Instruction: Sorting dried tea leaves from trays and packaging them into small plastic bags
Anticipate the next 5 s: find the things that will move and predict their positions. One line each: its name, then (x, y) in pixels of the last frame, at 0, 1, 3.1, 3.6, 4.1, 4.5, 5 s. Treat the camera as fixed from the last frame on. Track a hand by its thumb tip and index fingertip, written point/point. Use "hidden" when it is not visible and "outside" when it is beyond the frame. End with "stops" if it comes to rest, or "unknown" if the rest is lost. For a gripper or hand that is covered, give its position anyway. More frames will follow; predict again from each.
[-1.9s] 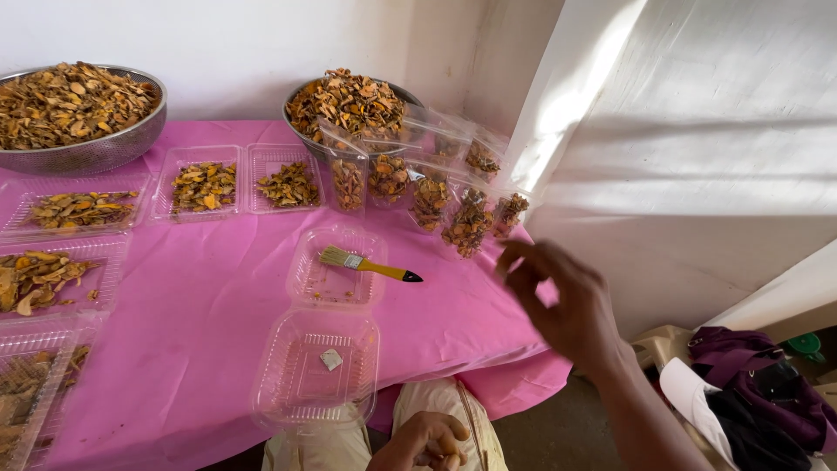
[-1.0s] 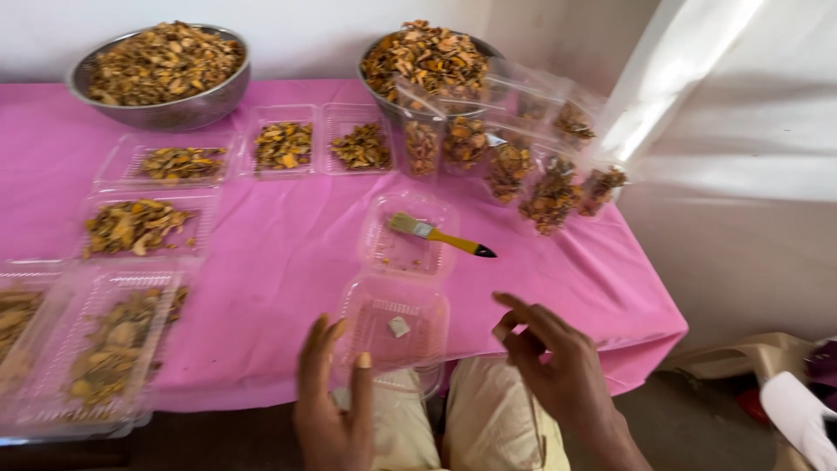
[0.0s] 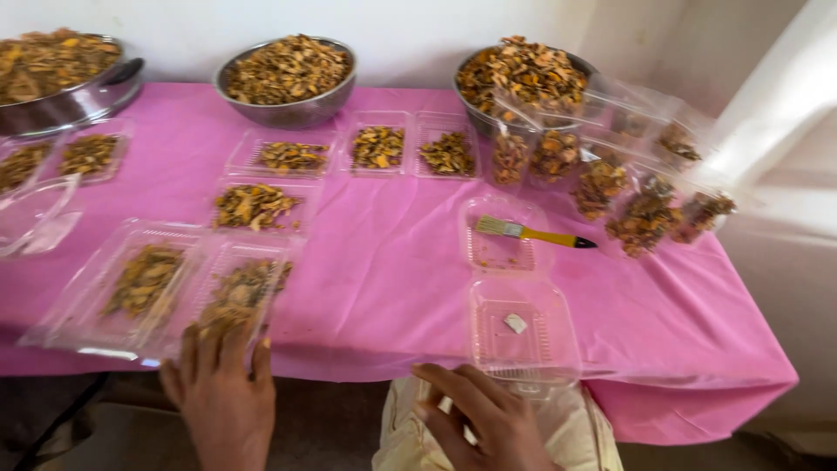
yellow-handled paintbrush: (534, 234) (534, 234) (534, 234) (534, 234) (534, 234) (534, 234) (576, 234)
small clear clamshell with sticker: (513, 281) (513, 281) (513, 281) (513, 281) (513, 281) (513, 281) (559, 278)
open clear clamshell of dried slices: (190, 290) (189, 298) (342, 305) (362, 297) (362, 297) (362, 297) (420, 289)
large empty clear clamshell: (173, 290) (108, 289) hidden hidden hidden hidden hidden
left hand: (266, 342)/(246, 320) (145, 345)/(137, 329) unknown
right hand: (422, 403)/(418, 369) (246, 384)/(253, 361) (408, 387)/(408, 363) (419, 376)/(420, 359) (427, 381)/(428, 372) (448, 427)/(454, 398) (532, 400)/(531, 371)

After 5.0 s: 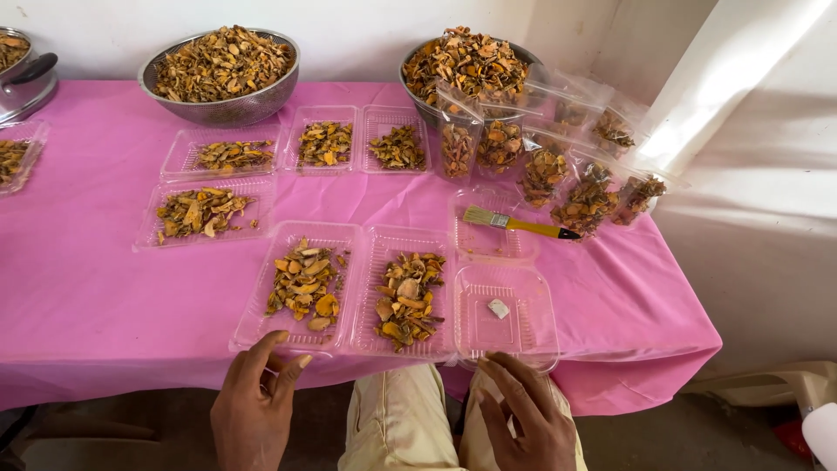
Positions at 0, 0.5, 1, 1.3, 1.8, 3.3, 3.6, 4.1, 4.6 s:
open clear clamshell of dried slices: (356, 290) (343, 288) (357, 286) (371, 271) (374, 246) (373, 245) (373, 245) (373, 245) (362, 256)
open clear clamshell of dried slices: (216, 182) (216, 182) (216, 182) (216, 182) (216, 182) (222, 253) (232, 250) (230, 251) (221, 254)
left hand: (306, 361)/(284, 334) (272, 312)/(264, 319) (287, 249)/(286, 231) (296, 238)/(280, 232) (301, 222)/(306, 228) (275, 334)/(260, 338) (290, 326)/(279, 326) (328, 340)/(329, 318) (305, 355)/(308, 329)
right hand: (482, 391)/(479, 362) (498, 389)/(496, 364) (509, 390)/(508, 367) (512, 388)/(511, 370) (512, 391)/(510, 374) (502, 390)/(497, 374) (497, 388)/(491, 370) (497, 390)/(490, 372) (486, 394)/(479, 374)

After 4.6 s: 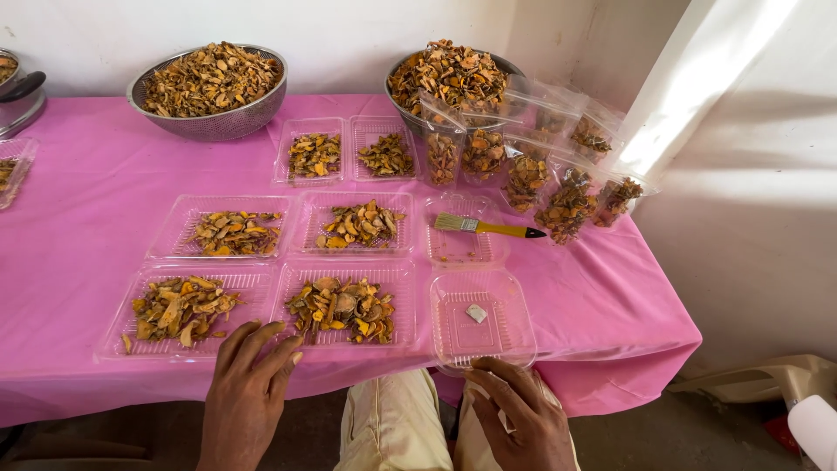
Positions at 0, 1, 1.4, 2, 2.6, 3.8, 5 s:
yellow-handled paintbrush: (487, 226) (466, 219) (466, 219) (466, 219) (468, 225) (470, 212) (472, 220)
small clear clamshell with sticker: (473, 272) (444, 265) stops
open clear clamshell of dried slices: (351, 263) (315, 252) stops
open clear clamshell of dried slices: (209, 264) (179, 257) stops
left hand: (296, 362)/(298, 337) (287, 350)/(282, 330) (282, 344)/(274, 326) (249, 343)/(245, 326) (298, 320)/(295, 290) (275, 330)/(285, 295) (286, 303)/(288, 291)
right hand: (474, 393)/(466, 374) (456, 377)/(446, 360) (459, 379)/(451, 360) (486, 231)/(485, 216) (482, 238)/(479, 220) (479, 223)/(484, 192) (471, 230)/(476, 210)

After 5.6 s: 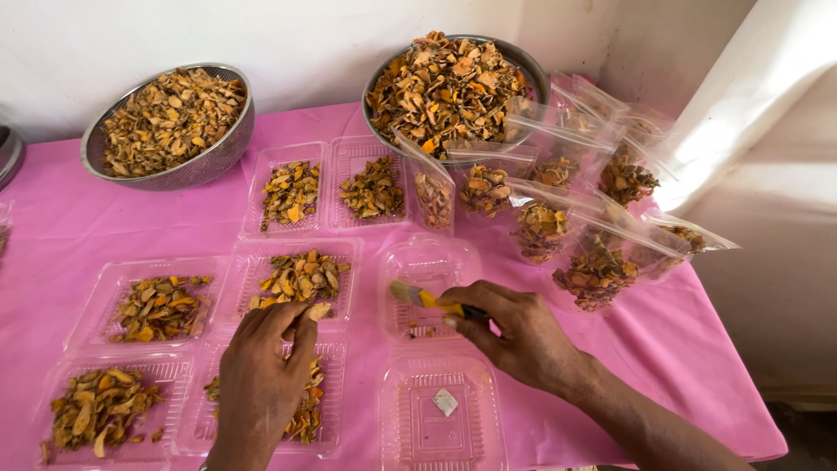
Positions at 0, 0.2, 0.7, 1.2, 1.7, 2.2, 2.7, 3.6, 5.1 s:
yellow-handled paintbrush: (437, 301) (428, 305) (444, 297) (463, 296) (450, 266) (433, 274) (458, 250) (470, 246) (444, 278)
round dried brown slice: (318, 311) (320, 312) (374, 246) (384, 271) (380, 258) (383, 258) (384, 259) (415, 309) (415, 309)
left hand: (313, 323)/(314, 309) (311, 323)/(318, 301) (368, 255)/(364, 258) (381, 276)/(381, 274) (378, 259)/(389, 266) (386, 261)/(392, 261) (378, 261)/(390, 261) (330, 252)/(338, 244) (282, 376)/(283, 368)
right hand: (449, 323)/(442, 298) (443, 331)/(434, 303) (457, 310)/(459, 293) (471, 298)/(475, 291) (476, 279)/(470, 264) (451, 286)/(457, 277) (476, 254)/(476, 253) (487, 241)/(486, 245) (448, 282)/(447, 273)

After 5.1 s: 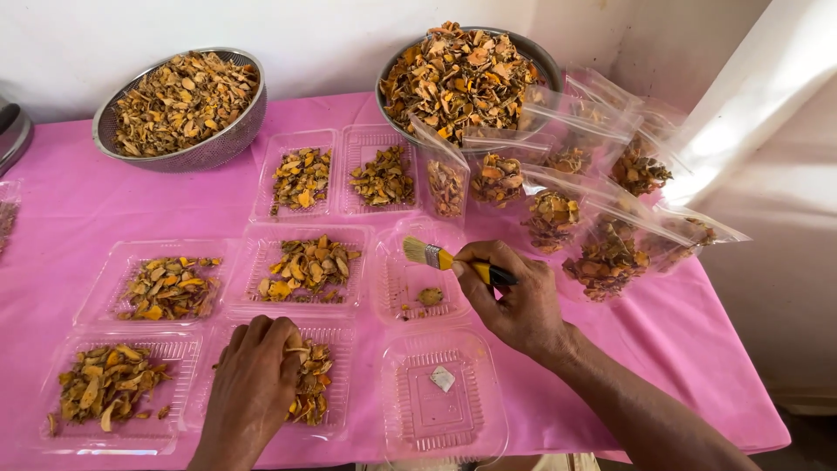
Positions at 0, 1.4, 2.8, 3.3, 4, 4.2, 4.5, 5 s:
yellow-handled paintbrush: (458, 263) (423, 299) (329, 430) (338, 402) (524, 458) (474, 464) (422, 440) (312, 452)
small dried tan slice: (297, 349) (331, 320) (245, 417) (231, 452) (417, 366) stops
small dried orange slice: hidden hidden hidden hidden hidden hidden (309, 341) (283, 354)
left hand: (288, 361)/(290, 353) (329, 326)/(331, 317) (278, 365)/(279, 391) (269, 385)/(277, 366) (339, 311)/(346, 316) (325, 341)/(324, 338) (311, 353)/(309, 348) (280, 371)/(279, 356)
right hand: (461, 268)/(460, 258) (441, 295)/(429, 288) (336, 451)/(330, 422) (346, 431)/(342, 404) outside/(535, 453) outside/(485, 455) (424, 470)/(424, 437) outside/(324, 443)

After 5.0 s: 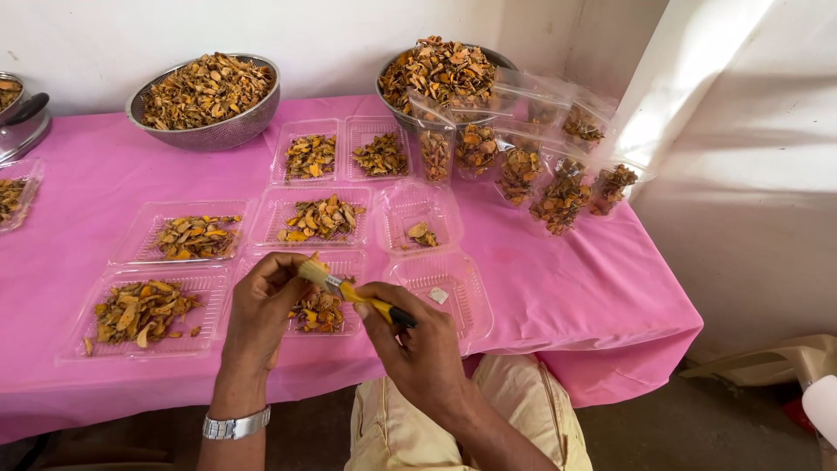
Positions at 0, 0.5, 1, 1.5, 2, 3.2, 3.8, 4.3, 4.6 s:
yellow-handled paintbrush: (356, 293) (396, 277) (415, 272) (515, 274) (498, 310) (342, 311) (358, 304) (388, 304) (487, 299)
small dried orange slice: (314, 263) (330, 281) (336, 277) (413, 223) hidden hidden hidden hidden hidden
bright orange dried slice: hidden hidden hidden hidden hidden (290, 280) (297, 276) (308, 272) (389, 223)
left hand: (311, 277)/(311, 265) (327, 288)/(323, 277) (334, 281)/(331, 274) (404, 222)/(411, 212) (324, 309)/(322, 300) (290, 284)/(299, 280) (292, 277)/(307, 276) (300, 267)/(313, 266) (380, 215)/(390, 217)
right hand: (366, 308)/(363, 291) (402, 296)/(397, 280) (416, 288)/(412, 274) (528, 288)/(523, 274) (511, 325)/(503, 306) (356, 332)/(352, 308) (371, 318)/(363, 303) (409, 324)/(403, 304) (505, 323)/(495, 302)

